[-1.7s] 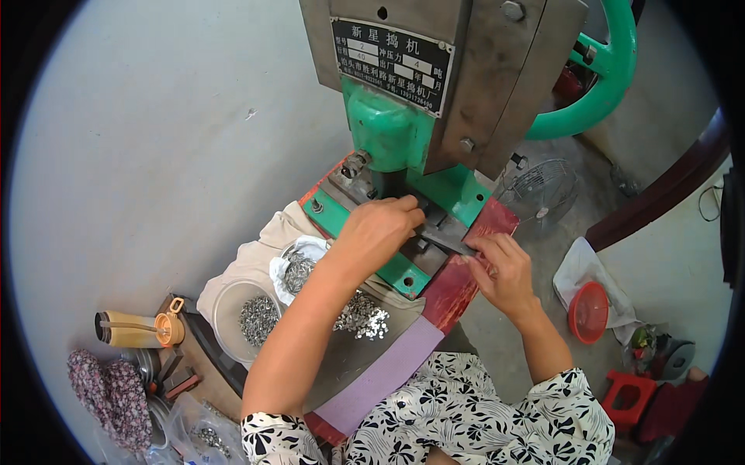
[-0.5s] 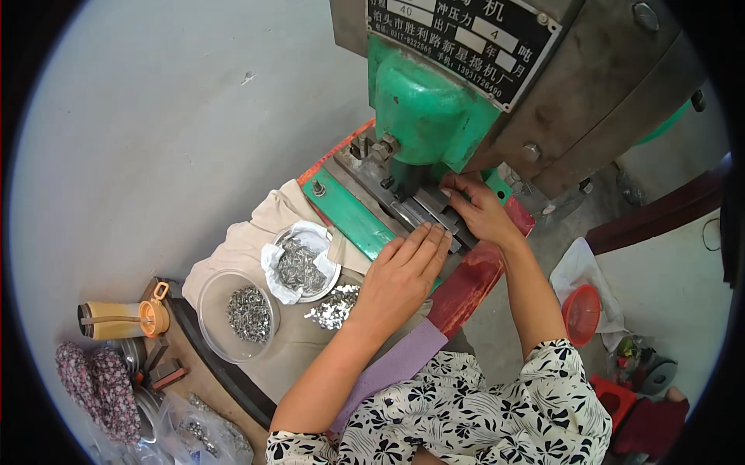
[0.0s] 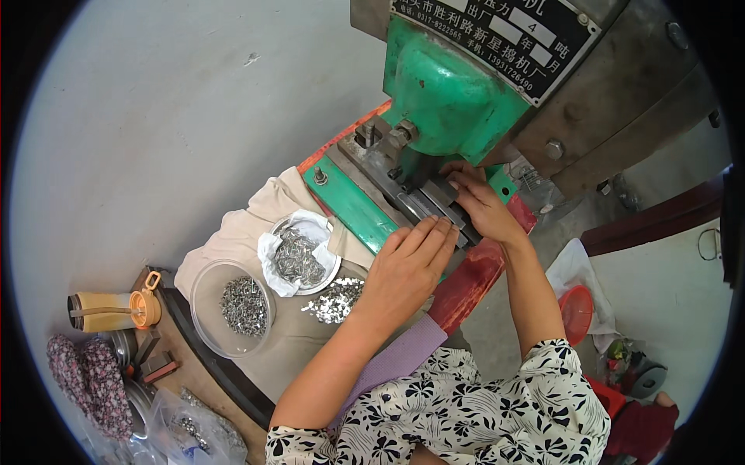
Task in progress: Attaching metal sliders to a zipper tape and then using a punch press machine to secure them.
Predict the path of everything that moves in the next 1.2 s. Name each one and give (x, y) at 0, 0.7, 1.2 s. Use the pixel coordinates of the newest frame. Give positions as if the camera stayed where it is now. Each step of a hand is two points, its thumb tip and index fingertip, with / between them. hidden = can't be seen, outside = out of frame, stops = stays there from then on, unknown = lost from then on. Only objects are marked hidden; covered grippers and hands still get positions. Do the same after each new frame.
left hand: (434, 262)/(452, 228) (427, 253)/(403, 203) (433, 237)/(391, 181)
right hand: (451, 186)/(442, 181) (665, 154)/(657, 126) unknown

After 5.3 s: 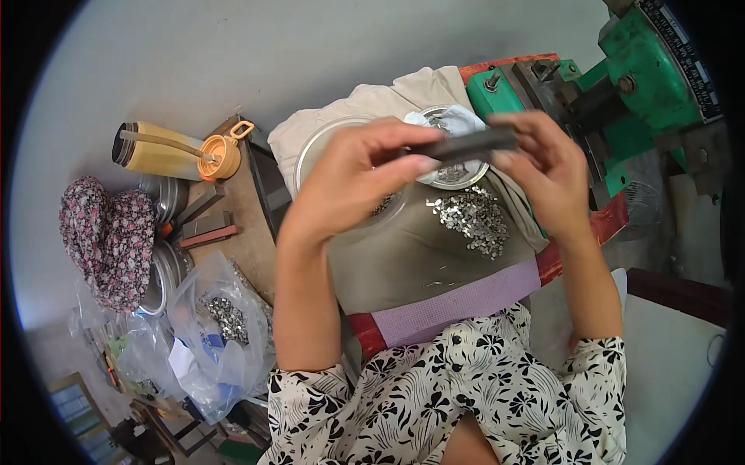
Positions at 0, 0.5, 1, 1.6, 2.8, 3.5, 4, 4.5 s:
slotted dark metal jig bar: (456, 150) (362, 138) (474, 300) (455, 296) (465, 294) (453, 294) stops
flat dark metal cover strip: (466, 141) (466, 236) (541, 257) (546, 252) stops
left hand: (425, 165)/(438, 143) (340, 170)/(349, 155) (463, 303)/(455, 293) (443, 290)/(437, 282) (416, 272)/(410, 267) (426, 302)/(422, 292) (437, 315)/(433, 299) (434, 308)/(434, 300)
right hand: (491, 158)/(489, 124) (497, 217)/(493, 204) (557, 244)/(561, 236) (465, 256)/(468, 248) (459, 303)/(462, 294) (446, 274)/(446, 264) (446, 267)/(440, 252) (457, 272)/(456, 260)

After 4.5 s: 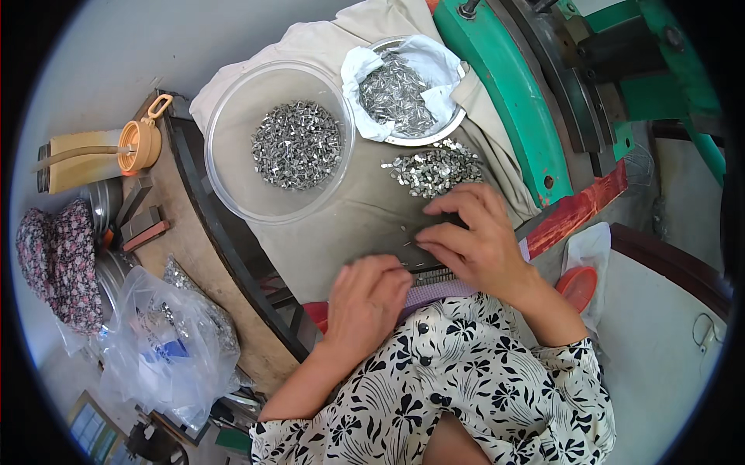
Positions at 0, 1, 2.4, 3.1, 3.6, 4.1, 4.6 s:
slotted dark metal jig bar: (424, 278) (424, 278) (430, 278) (446, 274) stops
left hand: (404, 288)/(403, 280) (374, 254)/(370, 247) (410, 293)/(407, 280) (429, 212)/(427, 207) (405, 253)/(403, 246) (416, 289)/(416, 283) (416, 280)/(416, 271)
right hand: (430, 247)/(428, 234) (421, 235)/(418, 227) (441, 286)/(442, 279) (470, 243)/(473, 230) (450, 234)/(447, 224) (453, 240)/(457, 234) (463, 261)/(462, 248)

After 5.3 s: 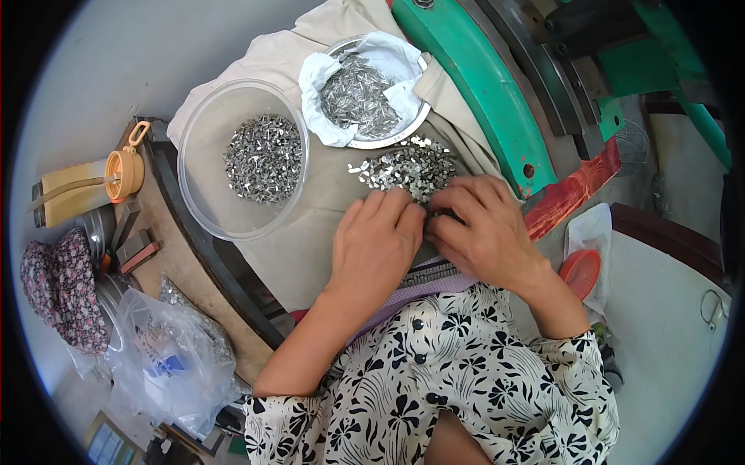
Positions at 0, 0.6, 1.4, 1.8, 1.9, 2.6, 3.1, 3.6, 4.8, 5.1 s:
slotted dark metal jig bar: (424, 276) (424, 276) (424, 276) (424, 276) (424, 276) (453, 266) (445, 269) (436, 271) (420, 277) (420, 278)
left hand: (411, 226)/(415, 215) (390, 238)/(390, 228) (403, 237)/(401, 228) (409, 275)/(409, 266) (414, 283)/(415, 274) (440, 281)/(440, 271) (426, 284)/(430, 274) (416, 269)/(417, 260) (385, 263)/(389, 251) (386, 258)/(383, 250)
right hand: (441, 236)/(443, 226) (446, 245)/(444, 234) (451, 264)/(453, 253) (439, 235)/(447, 229) (439, 236)/(448, 230) (469, 270)/(473, 260) (459, 279)/(460, 270) (454, 277)/(457, 268) (441, 283)/(441, 275) (431, 260)/(427, 251)

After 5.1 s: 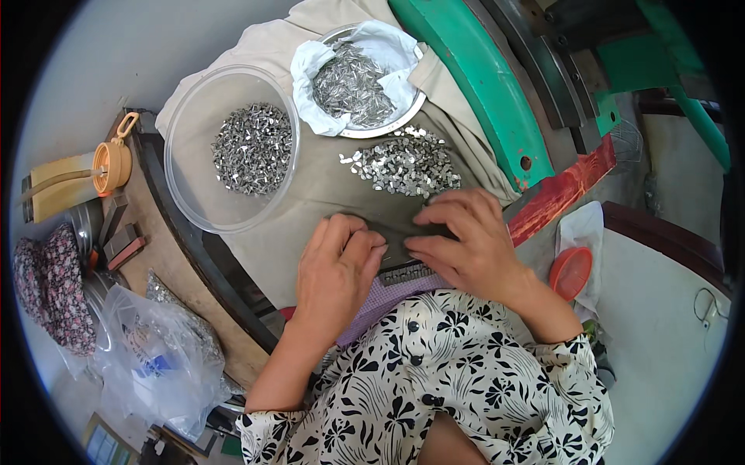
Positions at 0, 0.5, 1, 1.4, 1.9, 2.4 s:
slotted dark metal jig bar: (413, 273) (433, 266) (435, 266) (434, 266) (426, 269) (424, 269)
left hand: (378, 253)/(374, 244) (419, 281)/(419, 271) (412, 281)/(416, 270) (413, 280)/(417, 272) (410, 286)/(409, 267) (414, 281)/(417, 272)
right hand: (424, 255)/(420, 246) (452, 264)/(457, 255) (458, 275)/(459, 261) (451, 274)/(455, 263) (446, 230)/(446, 218) (448, 227)/(452, 217)

